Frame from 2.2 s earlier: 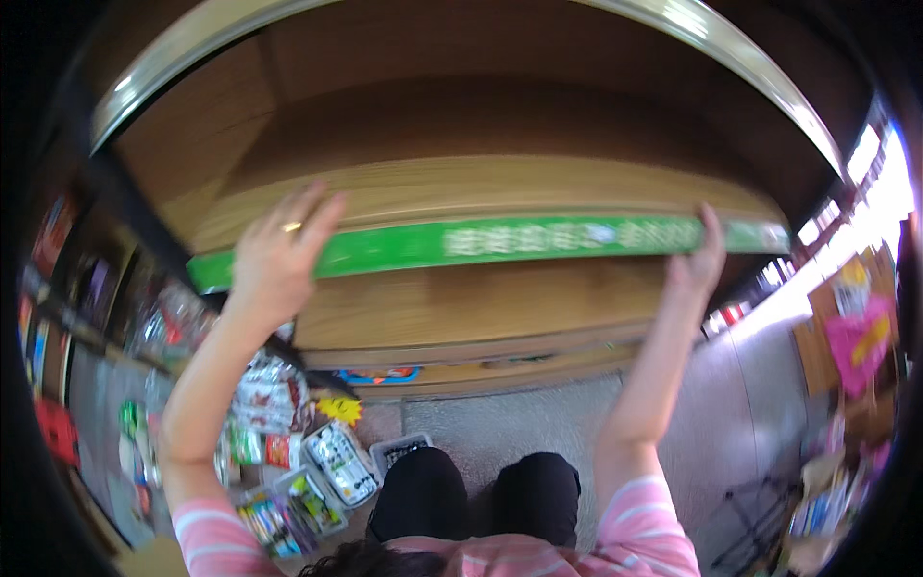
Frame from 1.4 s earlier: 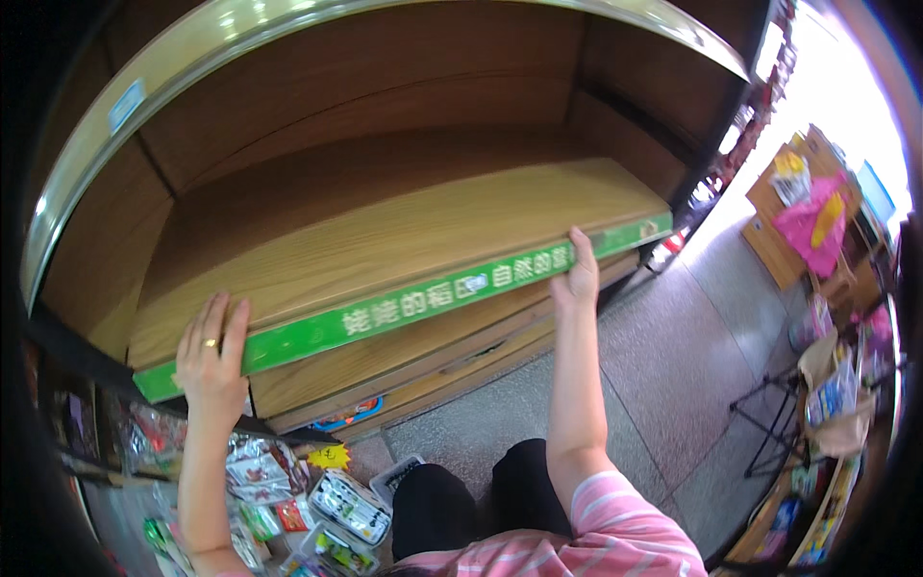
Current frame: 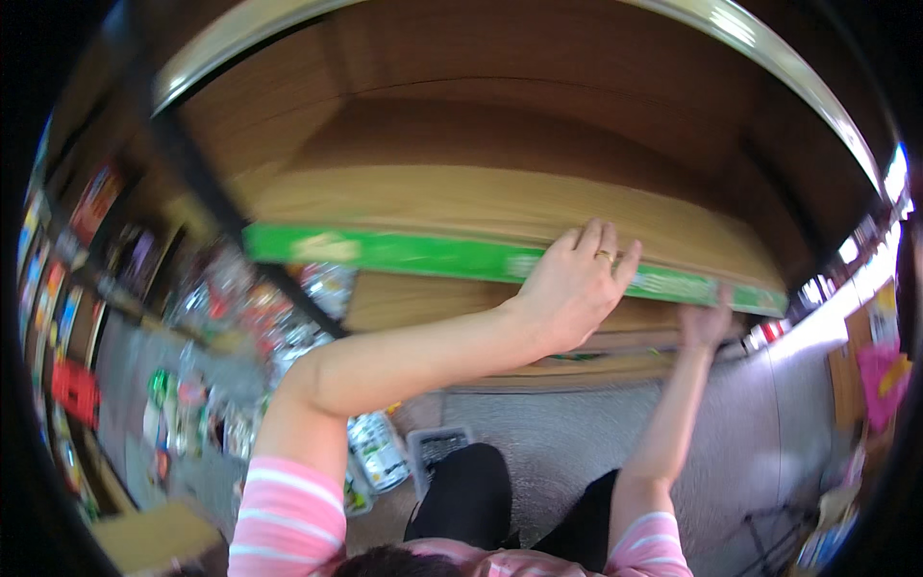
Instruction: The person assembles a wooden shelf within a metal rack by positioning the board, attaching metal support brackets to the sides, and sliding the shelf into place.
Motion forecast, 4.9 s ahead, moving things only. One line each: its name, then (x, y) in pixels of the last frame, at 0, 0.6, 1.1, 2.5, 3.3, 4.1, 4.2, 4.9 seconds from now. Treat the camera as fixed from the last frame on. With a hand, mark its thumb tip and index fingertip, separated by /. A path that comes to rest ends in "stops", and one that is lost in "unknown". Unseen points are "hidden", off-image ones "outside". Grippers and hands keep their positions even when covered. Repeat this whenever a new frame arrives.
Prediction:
wooden shelf board with green label strip: (519, 213) (661, 225) (654, 227) (686, 214) (653, 201) (600, 192) (610, 189) (602, 182)
left hand: (600, 296)/(626, 242) (666, 276)/(681, 257) (663, 281)/(677, 260) (688, 241)/(721, 196) (701, 258)/(717, 218) (511, 136)/(460, 125) (509, 130)/(455, 124) (495, 163)/(448, 146)
right hand: (726, 292)/(721, 271) (720, 263)/(717, 242) (722, 299)/(717, 279) (713, 239)/(706, 230) (704, 294)/(696, 277) (769, 203)/(759, 176) (770, 200)/(759, 178) (778, 194)/(775, 186)

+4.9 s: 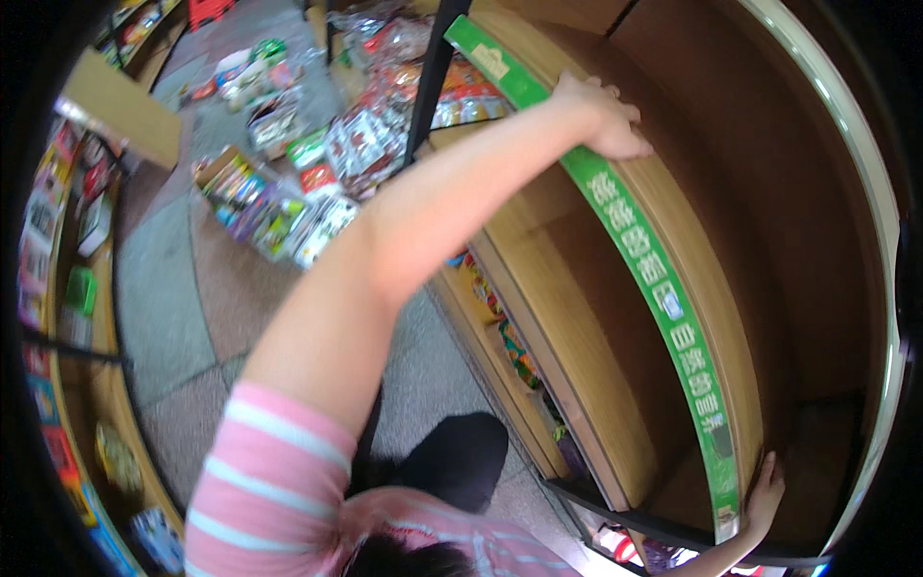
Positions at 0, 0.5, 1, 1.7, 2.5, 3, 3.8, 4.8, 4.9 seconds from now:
wooden shelf board with green label strip: (692, 260) (658, 248) (670, 288) stops
left hand: (648, 147)/(634, 111) (611, 159)/(612, 129) outside/(495, 559) unknown
right hand: (772, 452)/(774, 449) (730, 428)/(747, 423) unknown

